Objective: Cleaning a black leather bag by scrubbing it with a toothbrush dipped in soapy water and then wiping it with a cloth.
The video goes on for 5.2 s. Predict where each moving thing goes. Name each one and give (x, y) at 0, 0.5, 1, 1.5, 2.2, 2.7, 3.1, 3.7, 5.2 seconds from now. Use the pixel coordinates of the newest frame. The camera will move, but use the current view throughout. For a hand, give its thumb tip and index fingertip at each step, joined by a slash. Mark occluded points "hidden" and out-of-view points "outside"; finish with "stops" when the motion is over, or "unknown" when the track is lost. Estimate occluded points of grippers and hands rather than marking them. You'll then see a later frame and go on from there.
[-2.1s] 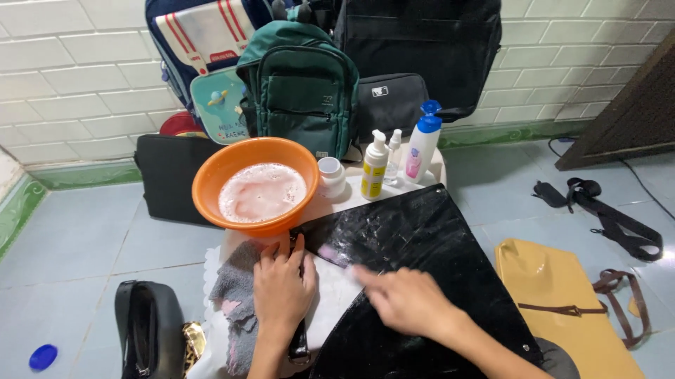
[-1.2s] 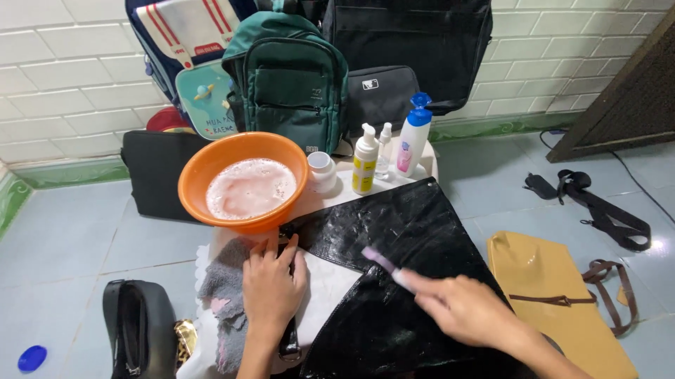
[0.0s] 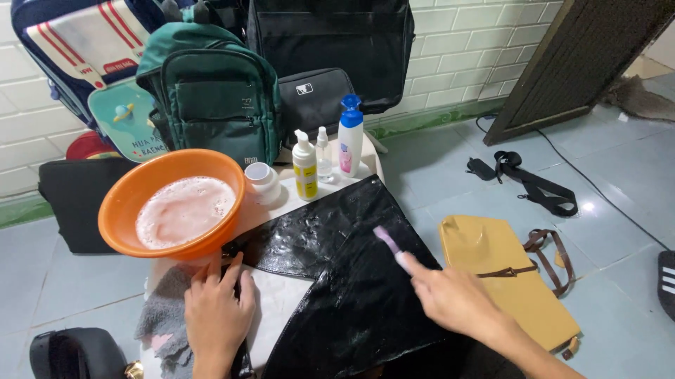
purple and white toothbrush: (402, 258) (412, 229) (383, 231) (361, 228) (365, 252) (383, 218) (332, 249) (319, 236) (351, 249)
right hand: (420, 284)/(403, 258) (428, 251)/(418, 229) (400, 243)/(382, 232) (378, 245)/(358, 232) (387, 268)/(364, 254) (398, 236)/(383, 216) (355, 266)/(326, 247) (337, 251)/(317, 239) (375, 265)/(350, 252)

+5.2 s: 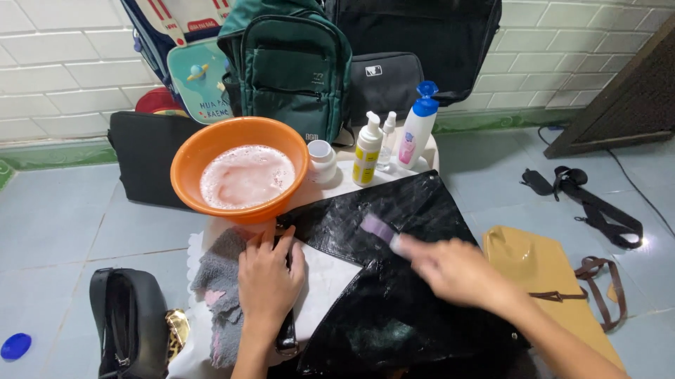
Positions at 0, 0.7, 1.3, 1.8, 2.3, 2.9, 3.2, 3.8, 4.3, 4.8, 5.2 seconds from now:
purple and white toothbrush: (399, 243) (403, 304) (380, 346) (414, 294) (391, 356) (373, 362) (374, 349) outside (365, 340) (408, 337) (436, 323)
left hand: (296, 249)/(288, 230) (293, 249)/(285, 231) (288, 295)/(288, 265) (315, 362)/(322, 360) (323, 354)/(341, 340) (310, 356)/(342, 335) (314, 361)/(340, 334) (333, 372)/(299, 355) (301, 369)/(353, 345) (317, 367)/(369, 335) (345, 364)/(391, 334)
right hand: (423, 264)/(397, 247) (434, 328)/(406, 304) outside/(385, 347) (435, 327)/(419, 285) outside/(388, 353) outside/(381, 361) (409, 378)/(387, 340) outside/(354, 373) outside/(374, 332) outside/(422, 335) (450, 365)/(444, 318)

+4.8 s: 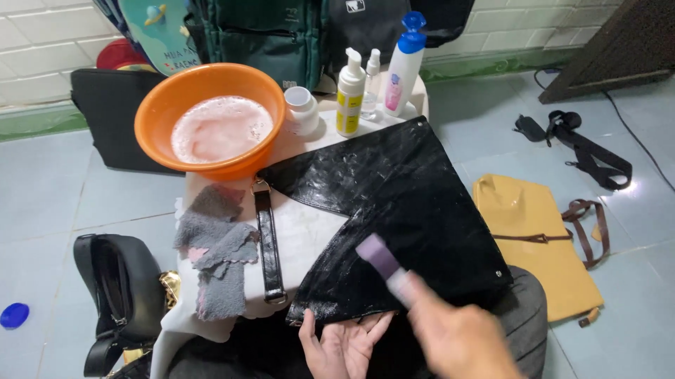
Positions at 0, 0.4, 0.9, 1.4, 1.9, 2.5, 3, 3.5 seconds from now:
purple and white toothbrush: (398, 281) (424, 266) (384, 298) (397, 292) (441, 282) (456, 273) (418, 329) (469, 270)
left hand: (308, 312)/(358, 281) (335, 308)/(380, 279) (364, 326)/(332, 299) (338, 308)/(390, 294) (354, 309)/(386, 275) (360, 302)/(395, 274) (393, 292)/(430, 275) (409, 291)/(451, 284)
right hand: (420, 320)/(411, 279) (437, 304)/(433, 262) (414, 335)/(390, 292) (420, 330)/(402, 277) (459, 319)/(453, 284) (458, 316)/(451, 277) (444, 359)/(435, 310) (481, 310)/(473, 277)

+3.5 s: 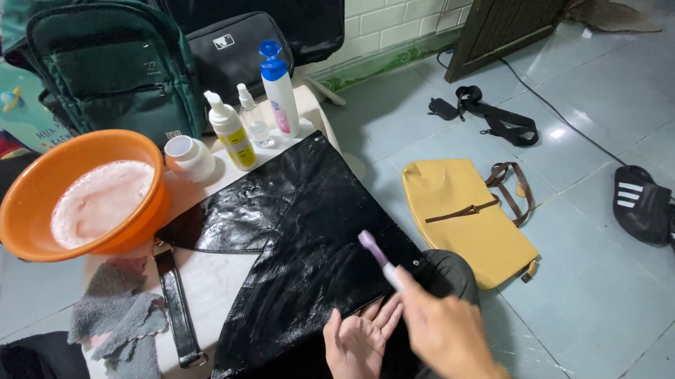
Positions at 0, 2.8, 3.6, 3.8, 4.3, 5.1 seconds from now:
purple and white toothbrush: (390, 273) (170, 164) (239, 243) (218, 260) (227, 279) (227, 279)
grey and pink cloth: (132, 324) (132, 324) (141, 321) (110, 323) (99, 282) (110, 184)
black leather bag: (308, 247) (340, 213) stops
left hand: (335, 314)/(377, 292) (243, 367)/(251, 338) (139, 338)/(128, 327) (92, 328)/(93, 324) (72, 280)/(85, 284) (100, 184)/(106, 161)
right hand: (408, 311)/(396, 278) (124, 183)/(141, 183) (230, 288)/(230, 253) (197, 313)/(196, 271) (99, 267)/(79, 256) (103, 171)/(109, 179)

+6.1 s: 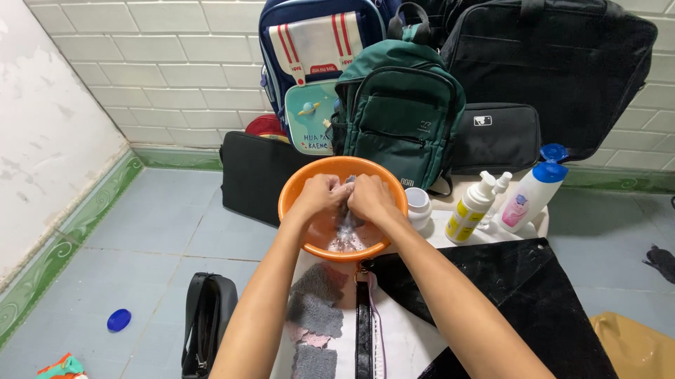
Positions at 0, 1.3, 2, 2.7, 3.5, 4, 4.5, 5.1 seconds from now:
grey and pink cloth: (347, 200) (343, 203) (342, 210) (339, 209) (343, 188) (338, 208) (337, 199) (347, 182)
left hand: (350, 189)/(339, 198) (333, 204)/(330, 200) (326, 200)/(331, 202) (337, 195)/(343, 207) (318, 177)/(323, 174) (323, 213)/(329, 205) (317, 182)/(314, 181) (332, 158)/(324, 160)
right hand: (353, 193)/(359, 196) (344, 217)/(351, 207) (351, 220)/(353, 212) (341, 208)/(348, 204) (363, 160)/(349, 161) (352, 210)/(348, 206) (356, 179)/(352, 177) (363, 148)/(360, 149)

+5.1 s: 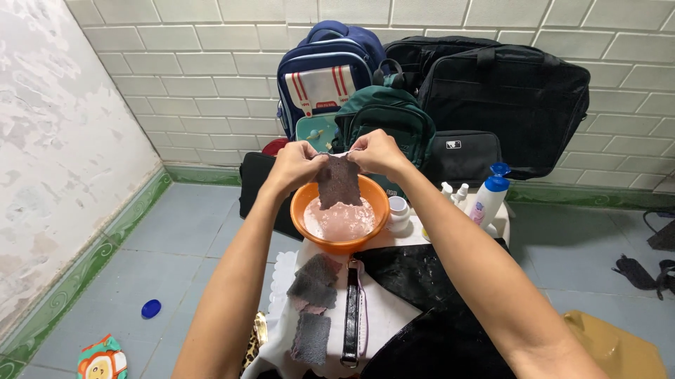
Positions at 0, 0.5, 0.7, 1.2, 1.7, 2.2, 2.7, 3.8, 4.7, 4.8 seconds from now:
grey and pink cloth: (339, 181) (338, 181) (334, 179) (330, 206) (336, 200) (335, 202) (341, 191) (342, 203) (331, 186) (336, 189)
left hand: (327, 162)/(321, 165) (342, 176)/(337, 168) (338, 173)/(334, 162) (319, 169)/(305, 177) (342, 196)/(324, 176) (336, 183)/(333, 182) (343, 193)/(339, 190) (340, 212)/(335, 216) (336, 186)/(326, 197) (334, 191)/(332, 194)
right hand: (351, 156)/(349, 156) (342, 158)/(337, 171) (345, 154)/(337, 157) (336, 195)/(341, 170) (340, 194)/(338, 173) (335, 190)/(334, 186) (348, 183)/(349, 181) (343, 196)/(340, 197) (335, 176)/(333, 185) (338, 183)/(340, 194)

